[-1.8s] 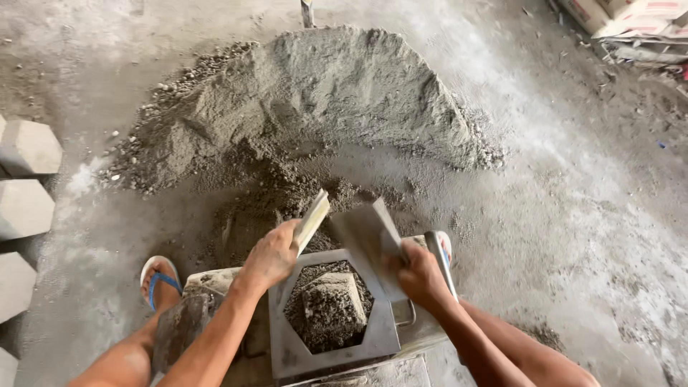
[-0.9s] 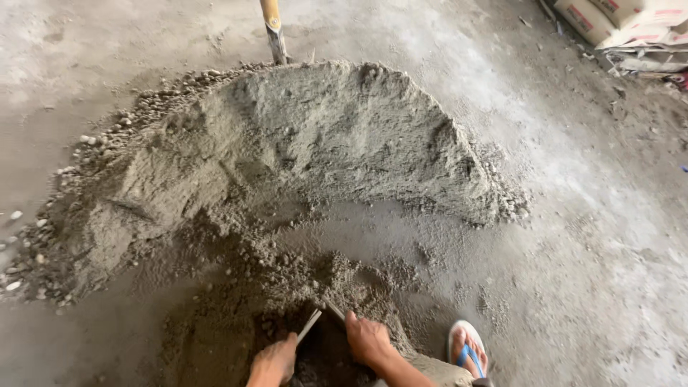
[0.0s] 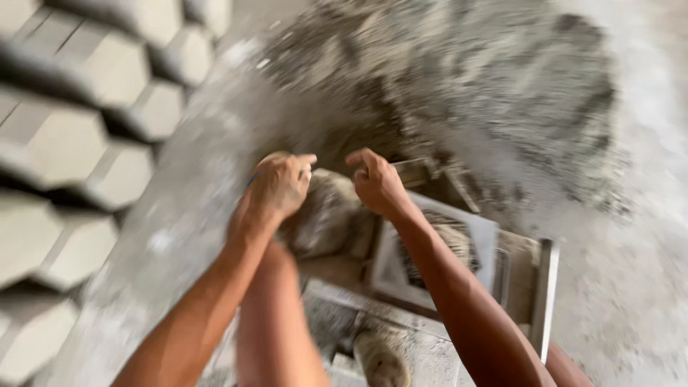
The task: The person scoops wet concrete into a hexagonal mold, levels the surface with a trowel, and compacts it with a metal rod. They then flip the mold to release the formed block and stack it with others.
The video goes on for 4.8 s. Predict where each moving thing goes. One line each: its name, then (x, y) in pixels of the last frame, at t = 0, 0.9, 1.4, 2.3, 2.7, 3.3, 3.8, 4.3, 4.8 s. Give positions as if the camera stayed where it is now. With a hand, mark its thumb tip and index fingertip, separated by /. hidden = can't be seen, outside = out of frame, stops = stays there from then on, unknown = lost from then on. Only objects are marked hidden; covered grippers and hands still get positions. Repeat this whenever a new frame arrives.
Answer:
light brown hexagonal press plate: hidden (199, 268) (445, 216) (466, 250) (455, 253) (456, 253) (450, 252) (458, 256) (461, 253)
steel rod: (544, 299) (544, 299) (544, 299) (601, 299) (463, 309) (472, 325) (506, 281) (525, 320) (505, 299)
left hand: (306, 171)/(316, 160) (204, 274)/(182, 249) (485, 225)/(466, 189) (482, 274)/(493, 241) (422, 247)/(429, 226) (422, 256)/(427, 231) (425, 256)/(426, 231) (468, 283)/(471, 234) (469, 274)/(475, 239)
right hand: (363, 171)/(349, 161) (209, 185)/(204, 193) (534, 237)/(545, 224) (629, 259)/(609, 262) (473, 271)/(464, 294) (482, 270)/(466, 294) (507, 279)/(509, 281) (566, 317)/(541, 296) (527, 310)/(529, 304)

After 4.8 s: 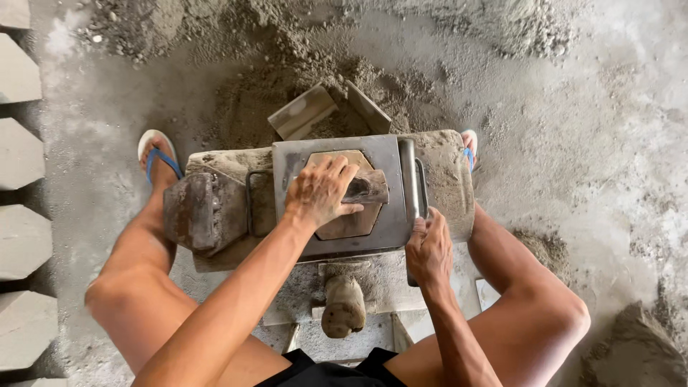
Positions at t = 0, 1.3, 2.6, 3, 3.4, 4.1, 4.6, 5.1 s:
light brown hexagonal press plate: (342, 195) outside hidden hidden hidden hidden hidden hidden
flat rectangular metal trowel: (487, 292) hidden (496, 310) (490, 310) (500, 323) (518, 344) (515, 280) (617, 237)
left hand: (359, 211)/(349, 174) (121, 335)/(123, 330) (642, 287)/(629, 286) (627, 289)/(598, 289) (607, 253)/(584, 257) (634, 273)/(605, 281) (601, 245)/(585, 247) (631, 189)/(617, 184)
right hand: (422, 221)/(428, 210) (40, 362)/outside (495, 335)/(505, 333) (499, 326)/(522, 319) (491, 260)/(486, 259) (538, 354)/(538, 354) (526, 292)/(531, 289) (612, 255)/(627, 249)

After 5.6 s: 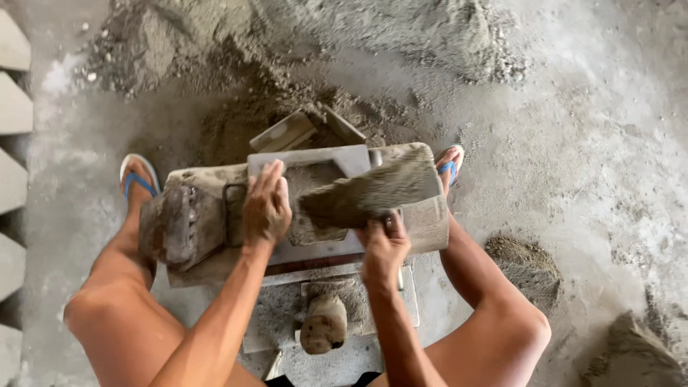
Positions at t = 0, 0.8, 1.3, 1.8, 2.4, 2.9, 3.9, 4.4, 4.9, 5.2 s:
flat rectangular metal trowel: (371, 193) (415, 166) (355, 162) (437, 178) (371, 146) (399, 191) (489, 310) (580, 279) (469, 173) (390, 136)
left hand: (281, 182)/(282, 163) (360, 188)/(340, 161) (281, 167)/(265, 141) (343, 207)/(329, 173) (337, 205)/(328, 172) (359, 222)/(347, 187) (599, 268)/(579, 269) (588, 213)/(577, 212) (331, 150)/(337, 130) (271, 199)/(264, 172)
right hand: (371, 216)/(378, 201) (430, 167)/(430, 150) (366, 162)/(354, 145) (446, 181)/(459, 164) (382, 145)/(378, 130) (407, 189)/(416, 183) (482, 309)/(485, 316) (568, 284)/(572, 287) (454, 188)/(468, 177) (408, 152)/(408, 130)

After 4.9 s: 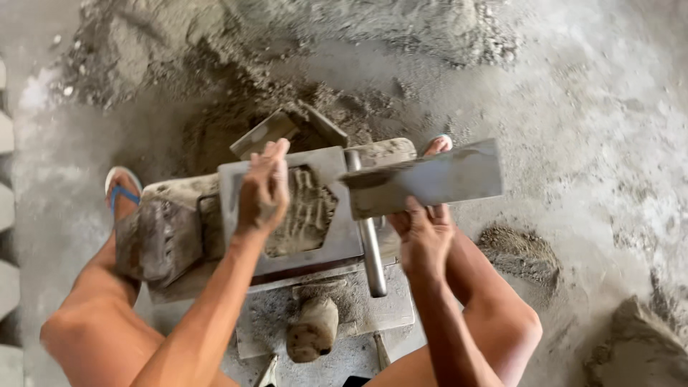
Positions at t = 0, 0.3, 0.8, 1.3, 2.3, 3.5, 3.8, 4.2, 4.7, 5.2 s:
flat rectangular metal trowel: (425, 180) (351, 143) (326, 188) (301, 210) (515, 279) (300, 141) (320, 185) (258, 221) (336, 218) (356, 200)
left hand: (279, 164)/(287, 142) (225, 218)/(218, 190) (213, 224)/(205, 196) (220, 219)/(224, 184) (570, 234)/(559, 229) (205, 218)/(196, 192) (194, 222)/(187, 194) (124, 237)/(118, 207) (221, 210)/(220, 182) (269, 205)/(278, 198)
right hand: (409, 196)/(425, 183) (366, 159)/(365, 135) (334, 191)/(338, 180) (301, 220)/(316, 197) (512, 282)/(514, 288) (319, 148)/(306, 131) (325, 190)/(328, 174) (255, 236)/(261, 222) (341, 222)/(362, 209) (357, 203)/(369, 210)

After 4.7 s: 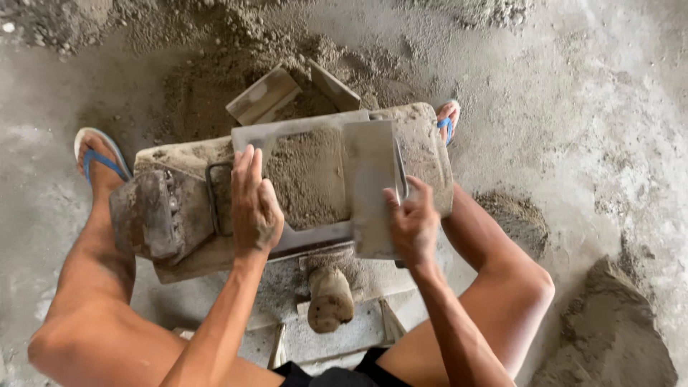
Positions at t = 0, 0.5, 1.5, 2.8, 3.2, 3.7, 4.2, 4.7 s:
steel rod: (401, 177) (401, 177) (401, 177) (401, 177) (401, 177) (401, 177) (396, 197) (390, 197)
flat rectangular metal trowel: (373, 189) (397, 171) (350, 180) hidden (532, 219) stops
dark metal hexagonal press plate: (161, 214) (161, 214) (161, 214) (161, 214) (161, 214) (157, 215) (204, 203) (317, 182)
left hand: (264, 182)/(259, 150) (310, 176)/(317, 168) (190, 107)/(181, 81) (556, 174)/(556, 167) (339, 149)/(340, 144) (172, 188)/(140, 203) (228, 191)/(199, 173) (347, 187)/(332, 166)
right hand: (384, 195)/(403, 181) (403, 175)/(413, 182) (353, 185)/(364, 188) (571, 212)/(584, 202) (357, 163)/(367, 179) (236, 189)/(236, 185) (404, 190)/(411, 187) (407, 190)/(407, 189)

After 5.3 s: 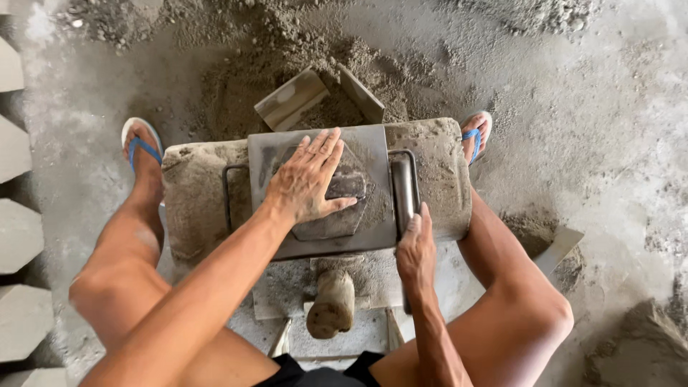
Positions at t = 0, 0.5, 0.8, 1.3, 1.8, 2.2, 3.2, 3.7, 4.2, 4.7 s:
steel rod: (407, 228) (340, 209) (336, 167) (350, 156) (330, 234) (341, 226) (326, 242) (340, 224) (346, 227) (358, 163)
dark metal hexagonal press plate: (320, 193) (297, 210) (297, 204) (301, 200) (306, 196) (312, 190) (300, 199) (299, 200) (315, 192) (301, 198)
left hand: (352, 203)/(339, 145) (310, 249)/(273, 172) (317, 247)/(269, 175) (317, 242)/(270, 174) (319, 244)/(271, 173) (320, 244)/(272, 173) (310, 240)/(266, 163) (313, 238)/(269, 167) (314, 237)/(272, 163) (309, 238)/(266, 167)
right hand: (419, 218)/(424, 205) (312, 220)/(329, 219) (318, 172)/(322, 174) (298, 223)/(306, 241) (318, 207)/(317, 233) (323, 204)/(324, 231) (308, 209)/(305, 234) (329, 207)/(330, 226) (330, 209)/(335, 232) (348, 194)/(336, 216)

